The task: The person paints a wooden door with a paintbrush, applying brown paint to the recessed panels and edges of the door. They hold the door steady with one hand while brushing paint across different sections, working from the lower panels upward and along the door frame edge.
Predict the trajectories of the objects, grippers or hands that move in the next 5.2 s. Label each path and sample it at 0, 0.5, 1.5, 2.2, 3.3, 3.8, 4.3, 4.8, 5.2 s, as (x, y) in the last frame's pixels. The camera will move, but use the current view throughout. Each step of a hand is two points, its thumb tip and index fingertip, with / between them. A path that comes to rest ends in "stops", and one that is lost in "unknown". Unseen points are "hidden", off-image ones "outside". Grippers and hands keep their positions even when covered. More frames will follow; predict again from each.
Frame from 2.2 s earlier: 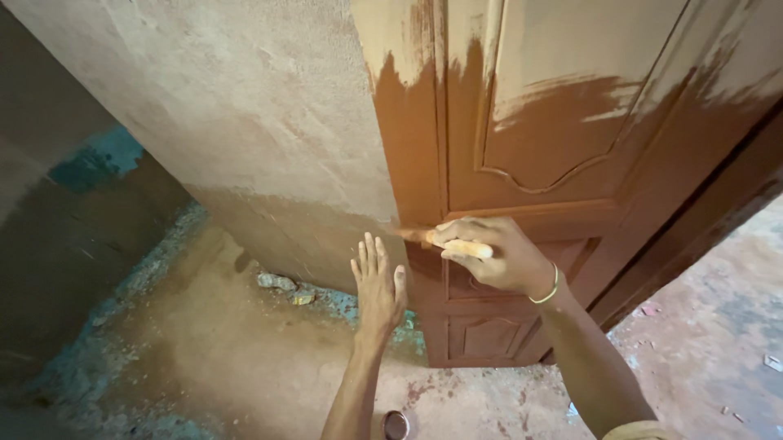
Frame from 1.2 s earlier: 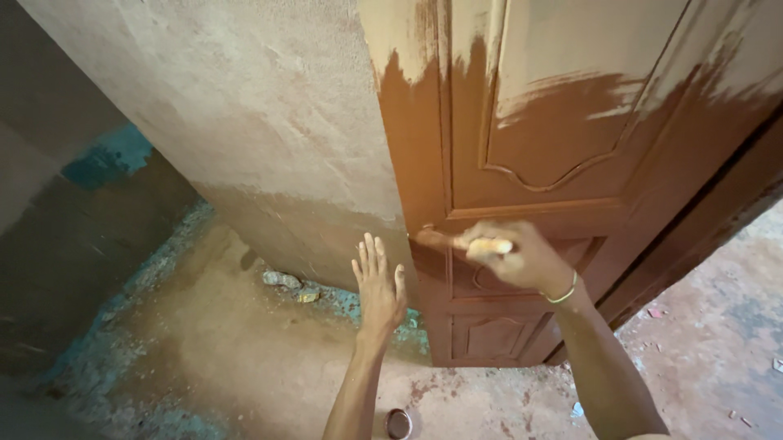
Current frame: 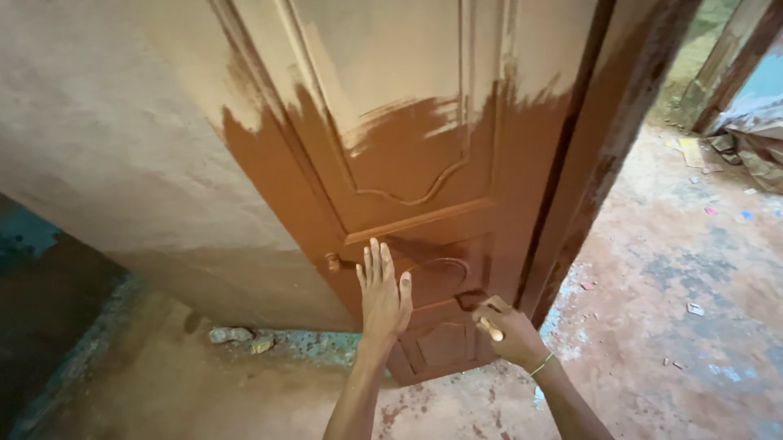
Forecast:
wooden-handled paintbrush: (480, 315) (545, 218) (531, 271) (541, 211) (519, 277) (556, 224) (591, 278) (542, 263) (393, 338)
left hand: (406, 273)/(381, 242) (445, 263)/(419, 232) (489, 268)/(464, 234) (473, 241)/(446, 206) (448, 265)/(418, 232) (445, 276)/(414, 242) (431, 295)/(399, 265) (370, 313)/(335, 286) (342, 310)/(309, 285)
right hand: (479, 322)/(474, 313) (534, 252)/(536, 232) (530, 292)/(527, 282) (536, 238)/(533, 225) (515, 294)/(505, 274) (534, 248)/(539, 239) (608, 286)/(591, 279) (536, 282)/(540, 278) (395, 357)/(392, 350)

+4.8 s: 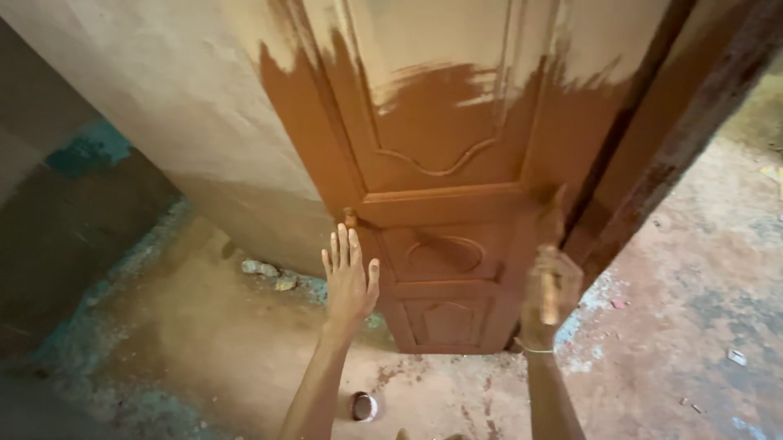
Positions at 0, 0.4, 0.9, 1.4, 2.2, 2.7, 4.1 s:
wooden-handled paintbrush: (549, 251) (390, 287) (561, 267) (432, 300) (415, 260) (535, 225) (523, 218)
left hand: (375, 261)/(349, 229) (351, 252)/(326, 222) (384, 247)/(365, 214) (381, 252)/(364, 221) (381, 248)/(361, 216) (389, 246)/(369, 216) (385, 242)/(368, 215)
right hand: (538, 268)/(543, 265) (387, 303)/(386, 297) (547, 274)/(553, 272) (418, 299)/(419, 297) (418, 282)/(418, 280) (519, 240)/(526, 233) (514, 232)/(513, 227)

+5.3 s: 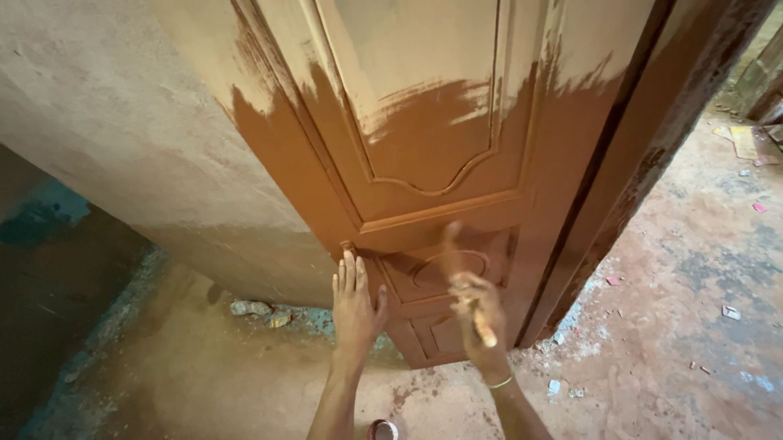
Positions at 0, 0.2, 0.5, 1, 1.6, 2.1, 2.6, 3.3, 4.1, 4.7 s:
wooden-handled paintbrush: (465, 284) (437, 306) (480, 267) (462, 285) (451, 280) (569, 280) (472, 272) (479, 296) (545, 316) (535, 298)
left hand: (381, 285)/(356, 257) (378, 290)/(356, 259) (379, 287)/(358, 259) (378, 286)/(357, 259) (377, 284)/(357, 257) (375, 285)/(355, 254) (375, 281)/(350, 249) (408, 281)/(370, 251) (502, 282)/(467, 244) (485, 288)/(448, 251)
right hand: (459, 294)/(455, 293) (449, 324)/(442, 304) (472, 321)/(478, 303) (468, 308)/(467, 285) (459, 302)/(451, 285) (561, 279)/(571, 259) (482, 312)/(481, 283) (500, 326)/(487, 301) (546, 327)/(535, 288) (536, 319)/(530, 277)

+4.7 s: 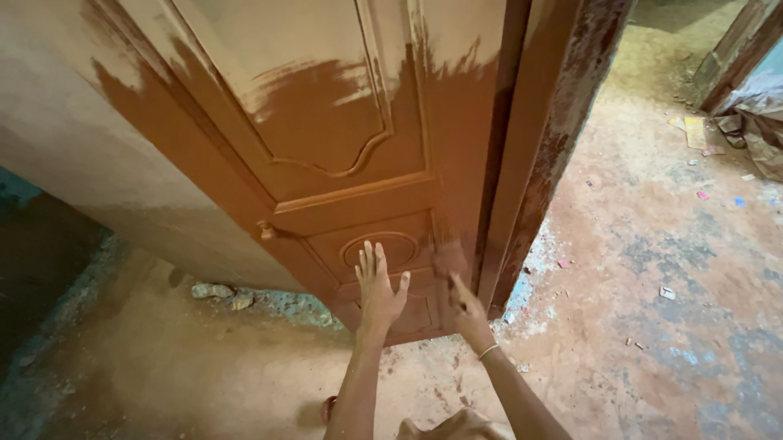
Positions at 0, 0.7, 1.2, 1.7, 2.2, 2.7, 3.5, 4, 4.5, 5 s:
wooden-handled paintbrush: (453, 275) (403, 212) (356, 276) (305, 259) (315, 275) (307, 298) (309, 290) (316, 254) (334, 310) (336, 271)
left hand: (411, 266)/(376, 231) (360, 276)/(325, 243) (319, 275)/(281, 246) (298, 273)/(259, 244) (285, 279)/(249, 252) (278, 281)/(246, 253) (275, 294)/(245, 264) (281, 301)/(250, 271) (288, 302)/(260, 272) (303, 295)/(276, 262)
right hand: (455, 294)/(445, 254) (406, 266)/(412, 224) (353, 304)/(352, 271) (304, 292)/(301, 257) (310, 303)/(315, 267) (299, 317)/(301, 284) (302, 319)/(303, 287) (307, 298)/(316, 262) (326, 322)/(330, 294) (332, 296)/(333, 266)

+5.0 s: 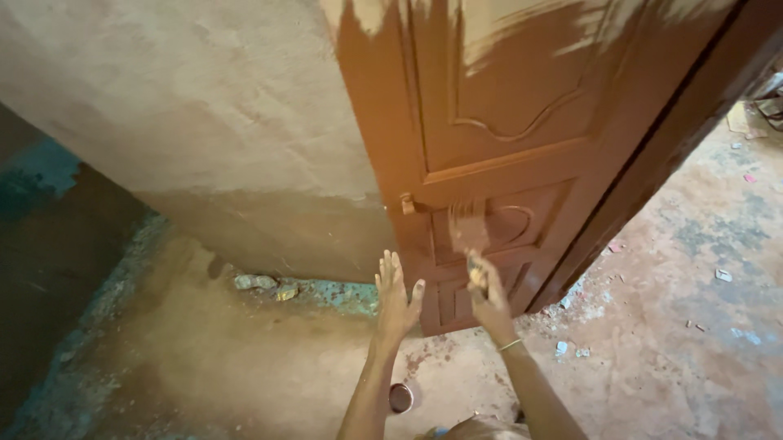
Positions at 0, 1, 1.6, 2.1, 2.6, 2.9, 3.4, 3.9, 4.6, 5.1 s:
wooden-handled paintbrush: (471, 247) (535, 304) (605, 195) (636, 205) (596, 265) (623, 218) (597, 248) (649, 175) (606, 219) (615, 202)
left hand: (426, 274)/(393, 241) (498, 241)/(463, 205) (532, 230)/(497, 193) (558, 232)/(522, 195) (574, 236)/(537, 198) (572, 239)/(536, 200) (572, 237)/(534, 199) (575, 238)/(538, 199) (569, 227)/(534, 188) (563, 198)/(532, 157)
right hand: (467, 272)/(467, 242) (523, 292)/(510, 271) (605, 237)/(603, 211) (638, 240)/(633, 218) (598, 281)/(596, 254) (621, 241)/(611, 225) (594, 254)/(586, 240) (652, 220)/(646, 199) (607, 239)/(596, 225) (613, 230)/(605, 216)

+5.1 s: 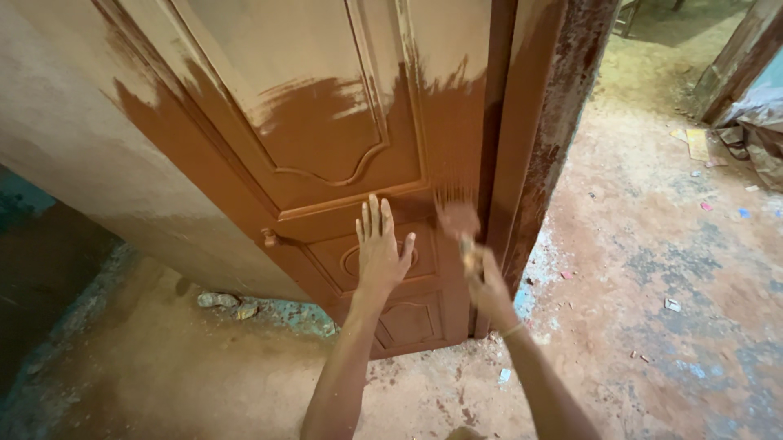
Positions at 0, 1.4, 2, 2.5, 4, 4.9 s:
wooden-handled paintbrush: (462, 233) (468, 204) (455, 302) (475, 174) (474, 215) (468, 219)
left hand: (414, 229)/(382, 192) (414, 235)/(389, 198) (413, 236)/(396, 219) (413, 220)/(385, 184) stops
right hand: (460, 259)/(455, 246) (476, 244)/(472, 221) (446, 312)/(446, 301) (478, 223)/(479, 201) (476, 244)/(468, 224) (470, 237)/(459, 225)

